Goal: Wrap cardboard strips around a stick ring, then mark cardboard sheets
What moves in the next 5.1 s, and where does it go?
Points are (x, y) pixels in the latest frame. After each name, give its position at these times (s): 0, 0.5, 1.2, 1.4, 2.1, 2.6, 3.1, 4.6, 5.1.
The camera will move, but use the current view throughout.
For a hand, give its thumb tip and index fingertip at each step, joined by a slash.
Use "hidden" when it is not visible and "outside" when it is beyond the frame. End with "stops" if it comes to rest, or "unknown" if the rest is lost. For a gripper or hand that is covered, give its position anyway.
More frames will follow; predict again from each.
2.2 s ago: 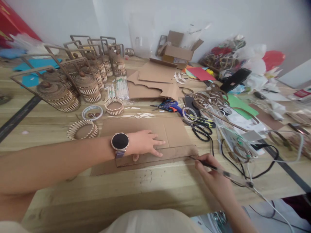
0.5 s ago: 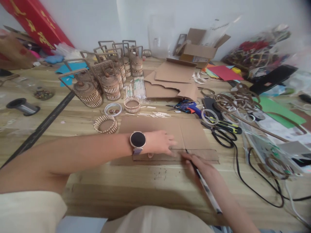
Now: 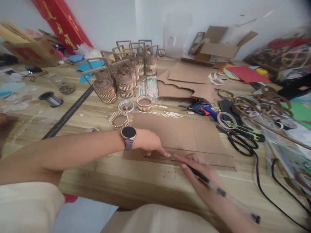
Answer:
black pen with clear barrel: (214, 186) (171, 171) (175, 171) (216, 175) (215, 168) (203, 164) (179, 167) (183, 172) (183, 173)
long cardboard strip: (189, 157) (188, 157) (188, 158) (187, 157) (184, 152) (171, 150) (163, 153) stops
left hand: (149, 151)/(167, 157) (168, 157)/(157, 156) (150, 152)/(165, 159) (149, 151)/(167, 158) (123, 155)/(123, 154) (126, 158)/(125, 158) (125, 157)/(131, 153) (133, 156)/(141, 155) (131, 155)/(142, 155)
right hand: (181, 164)/(173, 159) (151, 162)/(150, 163) (158, 162)/(157, 163) (185, 163)/(184, 165) (200, 158)/(197, 156) (189, 156)/(187, 155) (169, 157)/(167, 157) (175, 158)/(166, 159) (175, 158)/(166, 159)

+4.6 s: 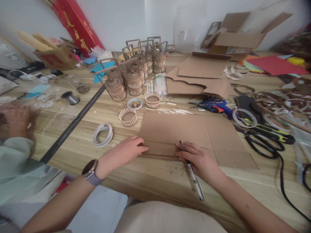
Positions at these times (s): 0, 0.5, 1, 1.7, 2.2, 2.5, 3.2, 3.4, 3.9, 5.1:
black pen with clear barrel: (191, 170) (191, 170) (201, 175) (178, 166) (179, 166) (179, 166) (156, 157) (155, 157) (163, 157) (224, 171)
long cardboard strip: (173, 151) (172, 151) (172, 150) (167, 150) (164, 150) (175, 152) (173, 152) (172, 152) (173, 152) (178, 151)
left hand: (141, 150)/(148, 150) (139, 149)/(149, 151) (143, 149)/(145, 152) (139, 153)/(147, 151) (140, 150)/(148, 152) (140, 150)/(146, 152) (139, 149)/(136, 153) (139, 149)/(136, 153) (140, 150)/(142, 153) (147, 151)/(155, 148)
right hand: (183, 155)/(174, 156) (183, 155)/(174, 156) (169, 154)/(160, 150) (165, 154)/(162, 152) (165, 151)/(160, 148) (156, 154)/(150, 152) (143, 156)/(140, 156) (143, 155)/(140, 156) (148, 156)/(146, 157) (204, 156)/(200, 158)

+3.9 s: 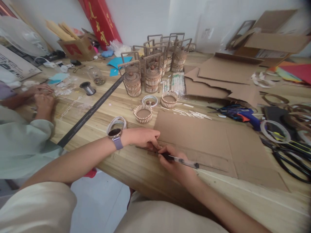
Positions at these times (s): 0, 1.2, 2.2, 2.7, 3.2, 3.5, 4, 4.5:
black pen with clear barrel: (178, 160) (251, 188) (299, 210) (297, 209) outside (294, 214) (250, 189) outside
long cardboard strip: (189, 156) (196, 157) (211, 161) (218, 163) (226, 165) stops
left hand: (152, 148)/(154, 152) (160, 151)/(168, 149) (183, 157)/(187, 156) (194, 159)/(193, 162) (197, 161)/(219, 168) (197, 159)/(219, 167) (205, 164)/(213, 168) (198, 157)/(230, 173)
right hand: (162, 156)/(160, 157) (223, 165)/(217, 167) (263, 180)/(249, 176) (262, 180)/(248, 176) (269, 177)/(254, 163) (233, 178)/(226, 175) (211, 169)/(213, 175) (265, 181)/(264, 188)

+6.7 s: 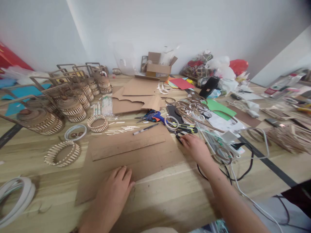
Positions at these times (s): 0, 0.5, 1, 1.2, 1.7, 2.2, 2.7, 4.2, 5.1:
yellow and black utility knife: (186, 129) (184, 126) (219, 137) (200, 148) (166, 149) (161, 151) (155, 158) (138, 170) (145, 165)
left hand: (126, 179)/(130, 171) (125, 177)/(129, 170) (125, 177)/(129, 171) (125, 183)/(130, 170) (120, 171)/(125, 167) (122, 170)/(124, 168) (121, 178)/(125, 167) (130, 148)/(126, 139) (129, 148)/(126, 141)
right hand: (181, 138)/(180, 140) (181, 128)/(181, 124) (209, 132)/(210, 138) (192, 139)/(189, 139) (167, 141)/(160, 140) (160, 143)/(156, 140) (151, 150)/(147, 144) (138, 172)/(140, 171) (141, 169)/(138, 172)

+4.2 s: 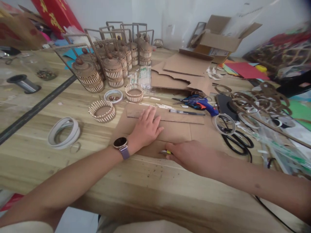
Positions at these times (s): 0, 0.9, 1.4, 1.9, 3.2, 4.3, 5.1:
yellow and black utility knife: (171, 153) (181, 151) (188, 150) (190, 151) (197, 155) (198, 155) (212, 159)
left hand: (162, 127)/(159, 117) (162, 127)/(159, 119) (163, 131)/(160, 120) (162, 132)/(164, 125) (162, 131)/(164, 125) (166, 139)/(165, 123) (166, 139)/(164, 123)
right hand: (169, 155)/(170, 155) (172, 153)/(166, 155) (159, 154)/(166, 157) (168, 156)/(168, 159) (184, 155)/(174, 156) (185, 155)/(174, 155) (197, 160)/(185, 158)

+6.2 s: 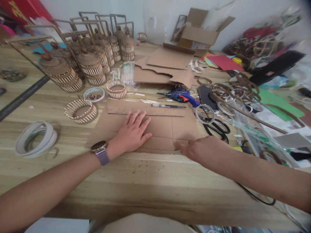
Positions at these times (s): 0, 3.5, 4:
yellow and black utility knife: (209, 150) (246, 161) (215, 149)
right hand: (196, 149)/(184, 151) (224, 156)/(217, 152) (202, 148)/(205, 147)

